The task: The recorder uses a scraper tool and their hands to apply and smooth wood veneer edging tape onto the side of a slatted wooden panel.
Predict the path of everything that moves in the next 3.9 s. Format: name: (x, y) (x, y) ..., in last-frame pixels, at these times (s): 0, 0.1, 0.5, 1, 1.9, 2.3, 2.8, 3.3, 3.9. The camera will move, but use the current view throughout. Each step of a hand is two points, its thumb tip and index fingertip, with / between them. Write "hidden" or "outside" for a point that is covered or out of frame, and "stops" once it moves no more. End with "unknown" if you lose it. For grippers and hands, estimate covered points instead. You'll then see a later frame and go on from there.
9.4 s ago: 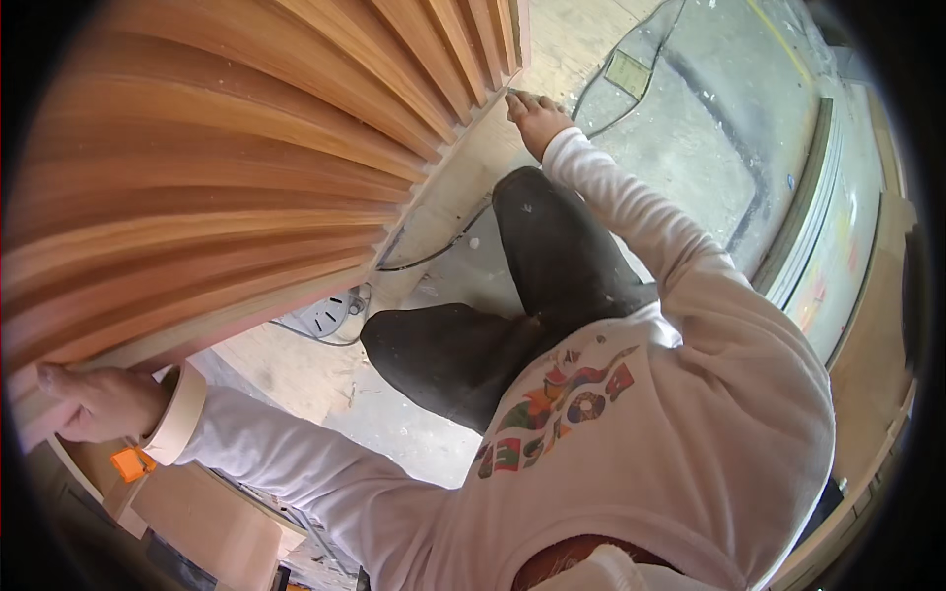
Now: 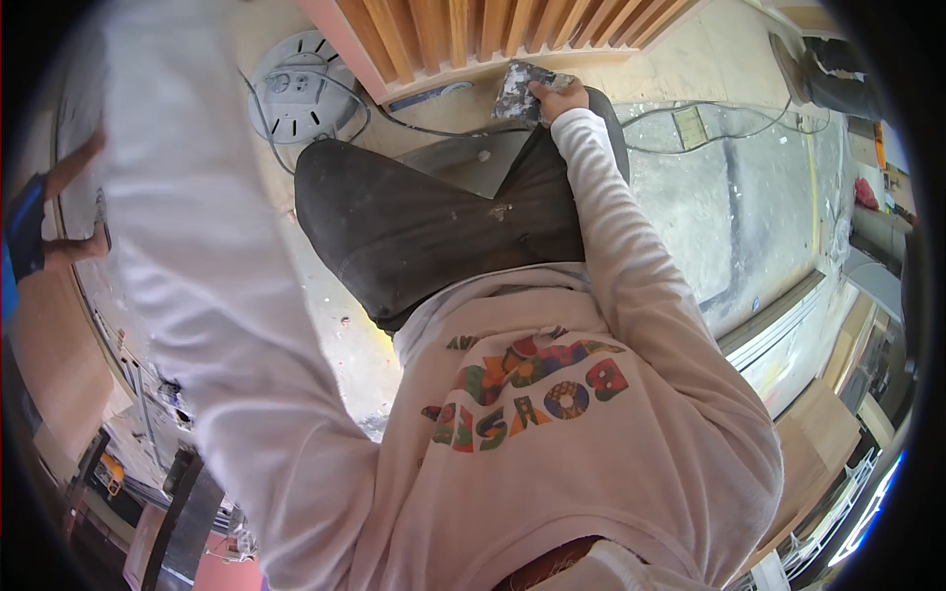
paint-stained metal scraper: (523, 92) (518, 90) (501, 95) (477, 104) (429, 123) (458, 116) (662, 58) hidden hidden
right hand: (528, 80)/(555, 78) (527, 81)/(556, 77) (501, 84)/(533, 73) (472, 91)/(506, 79) (428, 109)/(445, 93) (457, 111)/(476, 91) (670, 54)/(683, 48) unknown

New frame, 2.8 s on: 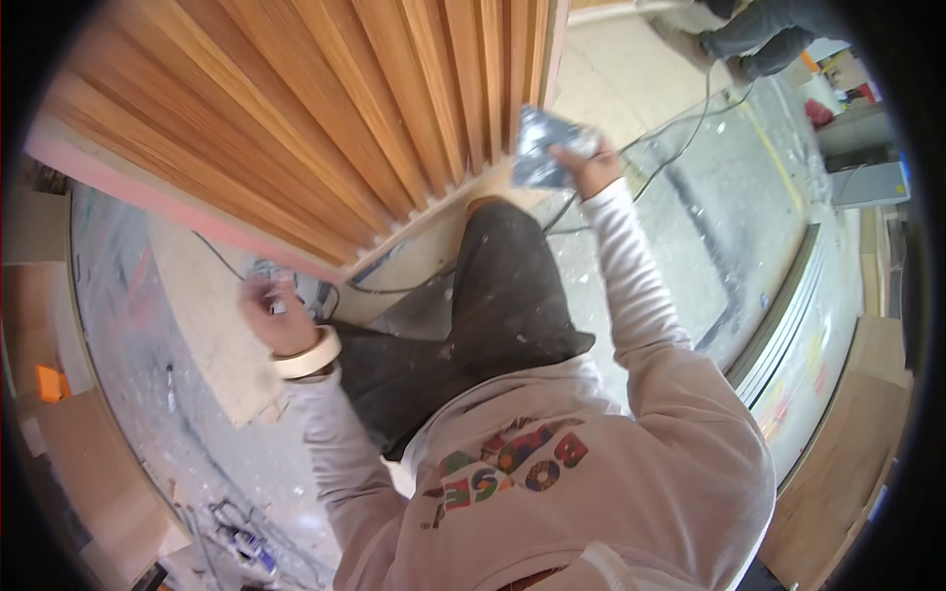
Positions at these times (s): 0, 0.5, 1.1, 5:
paint-stained metal scraper: (550, 148) hidden hidden (494, 225)
slatted wooden panel: (325, 111) outside (303, 2) hidden
left hand: (285, 273)/(261, 271) (144, 128)/(110, 140) (154, 133)/(128, 140) unknown

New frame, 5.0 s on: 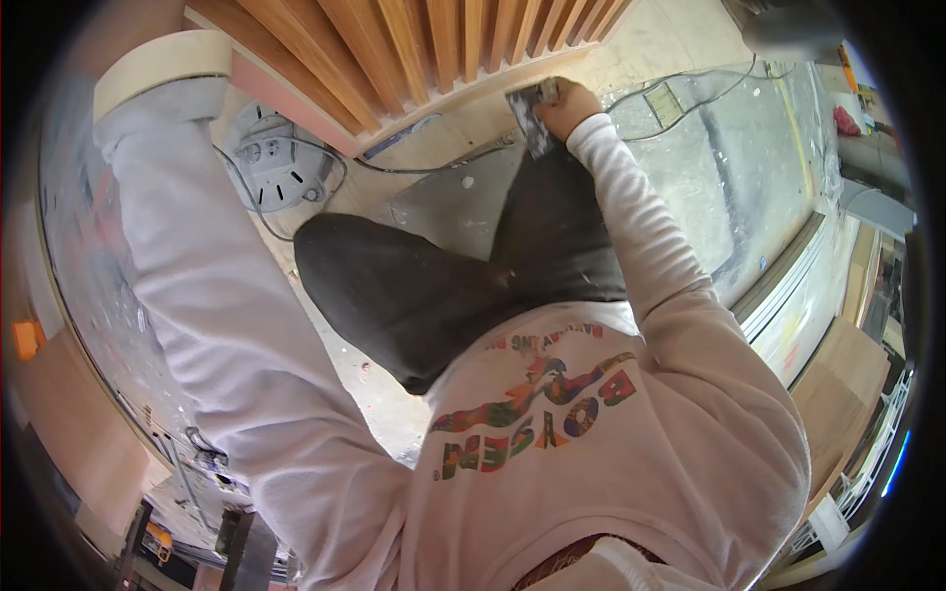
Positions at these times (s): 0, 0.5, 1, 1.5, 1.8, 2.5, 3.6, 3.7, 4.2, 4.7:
paint-stained metal scraper: (534, 114) (448, 181) (451, 126) (441, 124) (464, 106) (474, 166) (461, 209) (455, 212) (451, 216) (573, 91)
slatted wooden panel: hidden (448, 58) (448, 58) (448, 58) (448, 58) (448, 58) (448, 58) (448, 58) outside outside
right hand: (537, 98)/(546, 83) (443, 168)/(444, 145) (450, 113)/(452, 92) (450, 121)/(455, 101) (477, 102)/(471, 79) (487, 158)/(480, 144) (471, 204)/(468, 194) (464, 209)/(461, 200) (460, 201)/(451, 199) (584, 101)/(588, 84)

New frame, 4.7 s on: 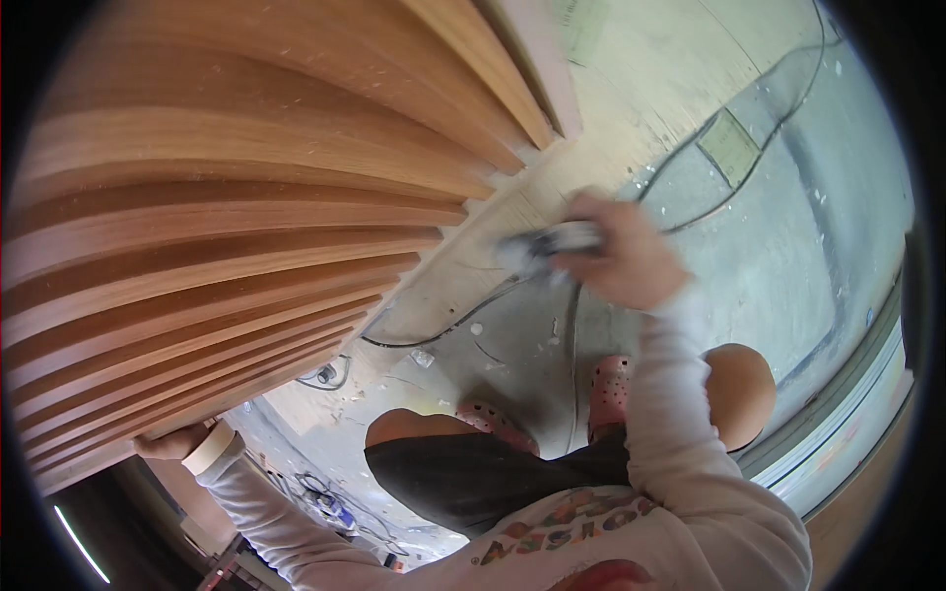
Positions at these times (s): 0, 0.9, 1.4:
paint-stained metal scraper: (544, 247) (683, 164) (660, 161)
slatted wooden panel: (222, 207) (248, 207) (272, 220)
right hand: (566, 255)/(566, 226) (677, 187)/(703, 189) (667, 173)/(694, 168)

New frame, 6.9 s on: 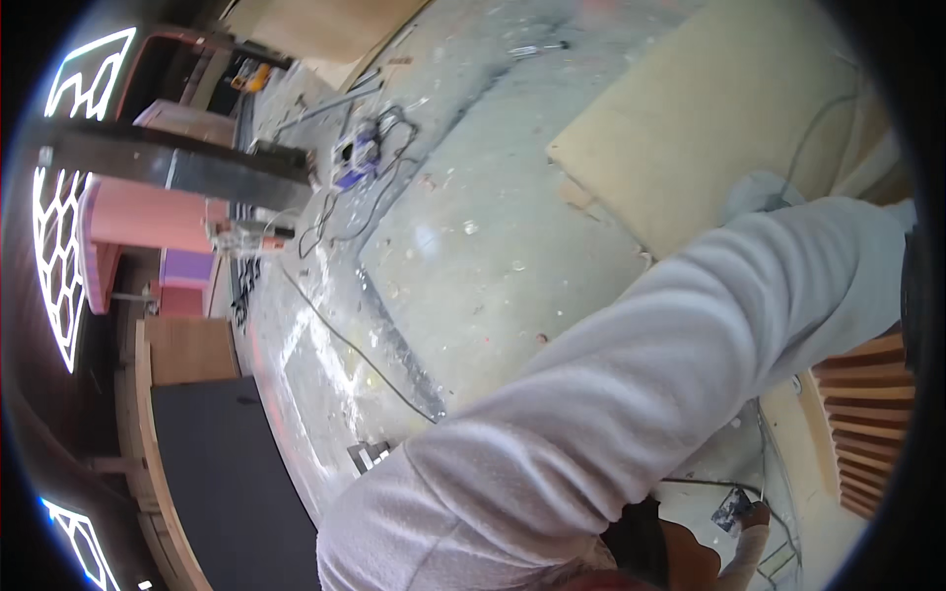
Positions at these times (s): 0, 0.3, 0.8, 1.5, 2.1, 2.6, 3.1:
paint-stained metal scraper: (732, 510) (726, 465) (680, 448) (711, 470) hidden hidden hidden
slatted wooden panel: hidden (804, 475) (804, 475) hidden hidden hidden outside
right hand: (738, 503)/(744, 504) (734, 463)/(740, 461) (725, 474)/(731, 470) unknown

